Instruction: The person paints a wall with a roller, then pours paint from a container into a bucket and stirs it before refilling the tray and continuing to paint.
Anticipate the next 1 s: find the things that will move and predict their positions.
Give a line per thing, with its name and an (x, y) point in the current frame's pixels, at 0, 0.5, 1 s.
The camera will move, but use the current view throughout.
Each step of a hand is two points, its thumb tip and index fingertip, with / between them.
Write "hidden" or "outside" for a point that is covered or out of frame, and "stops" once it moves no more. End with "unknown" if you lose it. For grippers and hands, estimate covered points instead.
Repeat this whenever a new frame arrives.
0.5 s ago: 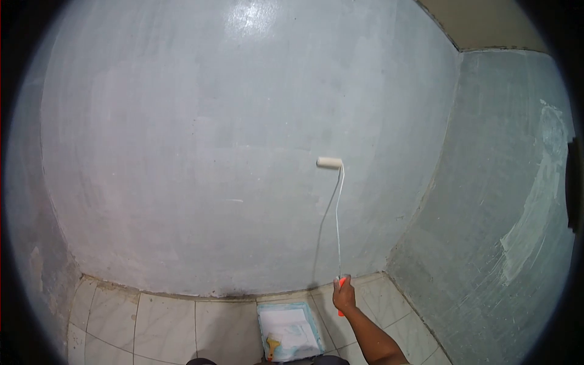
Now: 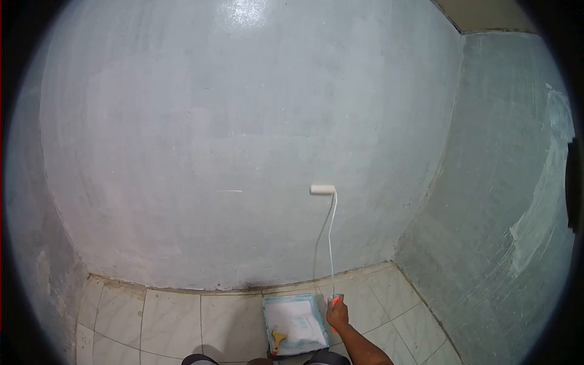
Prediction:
long paint roller with orange handle: (330, 246) (358, 238) (356, 236)
right hand: (329, 300)/(338, 298) (354, 287)/(360, 287) (355, 288)/(361, 286)

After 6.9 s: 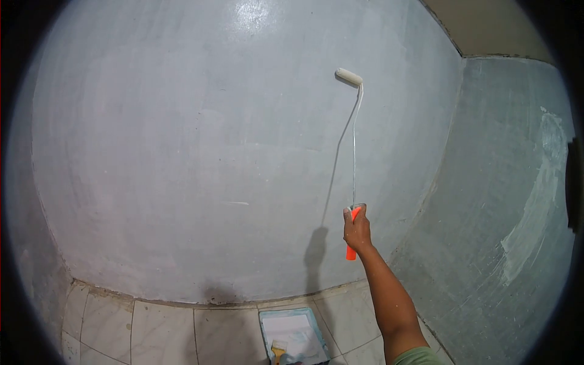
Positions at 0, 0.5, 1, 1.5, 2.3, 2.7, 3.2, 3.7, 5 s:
long paint roller with orange handle: (354, 155) (320, 263) (365, 188) (341, 249) (332, 218) (306, 271) (265, 232) (243, 255) (250, 217)
left hand: outside outside/(304, 364) outside/(301, 359) outside outside/(298, 364) outside (260, 340)/(253, 334) (228, 341)/(223, 334) (233, 338)/(229, 331)
right hand: (345, 212)/(359, 206) (318, 317)/(328, 313) (357, 240)/(368, 236) (339, 300)/(350, 296) (328, 274)/(338, 269) (309, 322)/(318, 319) (265, 302)/(272, 298) (240, 316)/(248, 312) (248, 291)/(256, 286)

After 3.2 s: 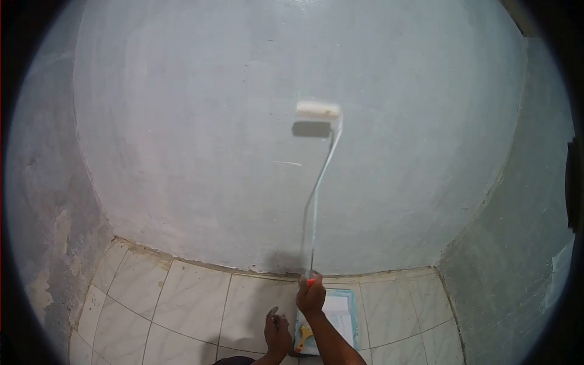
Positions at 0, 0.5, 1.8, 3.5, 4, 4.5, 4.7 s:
long paint roller with orange handle: (317, 199) (290, 222) (302, 179) hidden (343, 84) outside outside
left hand: (287, 319)/(282, 311) (251, 313)/(248, 306) (258, 312)/(257, 303) unknown
right hand: (303, 277)/(313, 274) (274, 289)/(283, 286) (286, 263)/(297, 258) unknown

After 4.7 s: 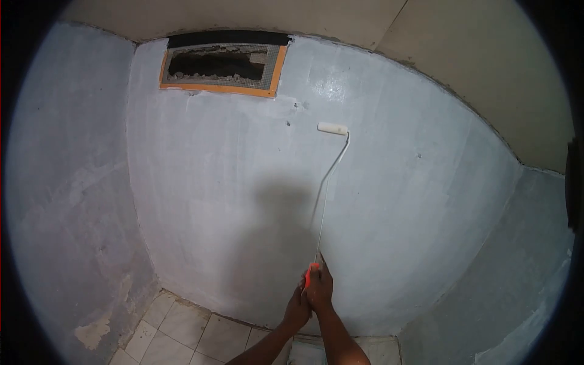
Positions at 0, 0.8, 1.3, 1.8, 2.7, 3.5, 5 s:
long paint roller with orange handle: (325, 201) (333, 214) (337, 214) (312, 261) (301, 231) (298, 199) (295, 173)
left hand: (304, 295)/(305, 286) (314, 303)/(311, 289) (323, 302)/(319, 289) (302, 334)/(297, 323) (282, 310)/(279, 298) (273, 285)/(272, 271) (278, 257)/(279, 247)
right hand: (313, 271)/(310, 266) (320, 277)/(314, 283) (327, 275)/(322, 283) (302, 314)/(298, 320) (285, 288)/(282, 296) (277, 259)/(273, 269) (288, 232)/(283, 233)

